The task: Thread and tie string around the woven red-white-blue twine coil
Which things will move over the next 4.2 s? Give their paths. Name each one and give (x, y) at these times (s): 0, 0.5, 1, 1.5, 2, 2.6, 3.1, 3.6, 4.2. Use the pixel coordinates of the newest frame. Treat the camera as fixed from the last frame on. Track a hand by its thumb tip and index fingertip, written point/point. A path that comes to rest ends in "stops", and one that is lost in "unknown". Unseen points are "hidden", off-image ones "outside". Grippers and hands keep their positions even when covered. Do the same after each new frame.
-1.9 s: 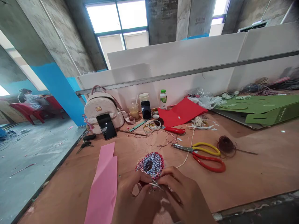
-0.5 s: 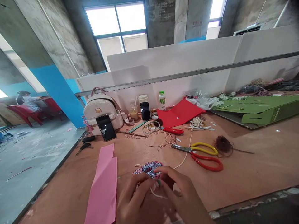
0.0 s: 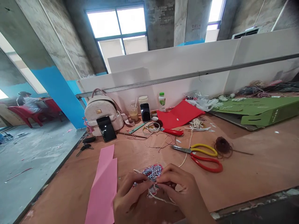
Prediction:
white string: (154, 190) (152, 184) (154, 184) (152, 184) (153, 187) (150, 185) stops
left hand: (151, 190)/(155, 187) (138, 187)/(144, 189) (147, 182)/(145, 188) (149, 185)/(152, 186) (147, 188)/(150, 195) (142, 182)/(146, 184) (138, 181)/(142, 178) (142, 185)/(148, 182) (140, 182)/(147, 178)
right hand: (157, 181)/(155, 186) (162, 175)/(160, 180) (157, 180)/(155, 186) (156, 183)/(152, 188) (162, 178)/(152, 180) (153, 182)/(150, 186) stops

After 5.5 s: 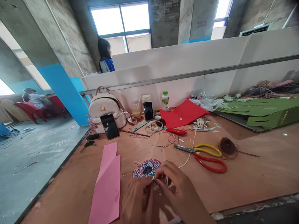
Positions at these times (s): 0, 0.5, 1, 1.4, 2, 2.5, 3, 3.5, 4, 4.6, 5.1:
white string: (154, 179) (154, 180) (153, 182) (153, 183) stops
right hand: (158, 178)/(156, 183) (159, 178)/(157, 183) (158, 179)/(156, 183) (158, 178)/(153, 183) (158, 177)/(156, 185) (159, 182)/(157, 186) (159, 181)/(155, 186) (158, 182)/(154, 187) (157, 184)/(156, 191) (158, 183)/(157, 188) (158, 183)/(153, 187)

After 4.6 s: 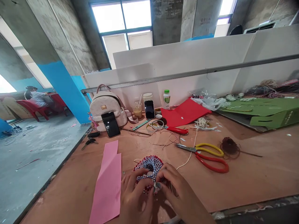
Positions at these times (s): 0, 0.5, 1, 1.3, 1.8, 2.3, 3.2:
white string: (155, 185) (154, 183) (154, 186) (156, 187) (156, 188) (155, 189) (163, 195)
right hand: (159, 181)/(158, 187) (159, 182)/(154, 185) (163, 190)/(157, 189) (163, 191)/(157, 188) (165, 191)/(157, 189) (165, 190)/(157, 189) (171, 197)/(170, 203)

